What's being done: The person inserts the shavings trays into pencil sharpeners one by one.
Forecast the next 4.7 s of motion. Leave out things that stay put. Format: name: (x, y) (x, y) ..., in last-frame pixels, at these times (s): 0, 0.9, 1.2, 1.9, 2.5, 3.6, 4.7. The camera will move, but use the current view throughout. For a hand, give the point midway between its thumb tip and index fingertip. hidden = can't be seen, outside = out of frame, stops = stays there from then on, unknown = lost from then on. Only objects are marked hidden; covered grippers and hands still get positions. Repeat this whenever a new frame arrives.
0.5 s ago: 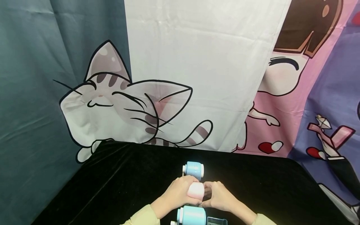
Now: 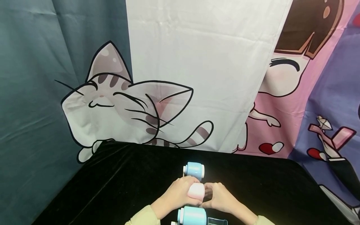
left hand: (200, 195) (201, 193) (200, 193) (197, 191) (197, 191) (200, 210) (198, 220)
right hand: (199, 201) (202, 201) (203, 201) (207, 200) (212, 200) (220, 214) outside

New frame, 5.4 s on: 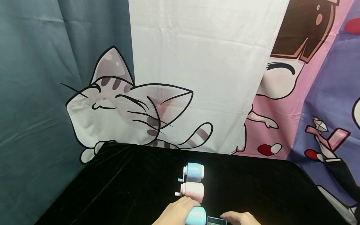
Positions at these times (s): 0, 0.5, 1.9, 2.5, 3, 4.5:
clear blue shavings tray: (217, 221) (217, 221) (213, 221) (211, 221) (210, 221) (208, 220)

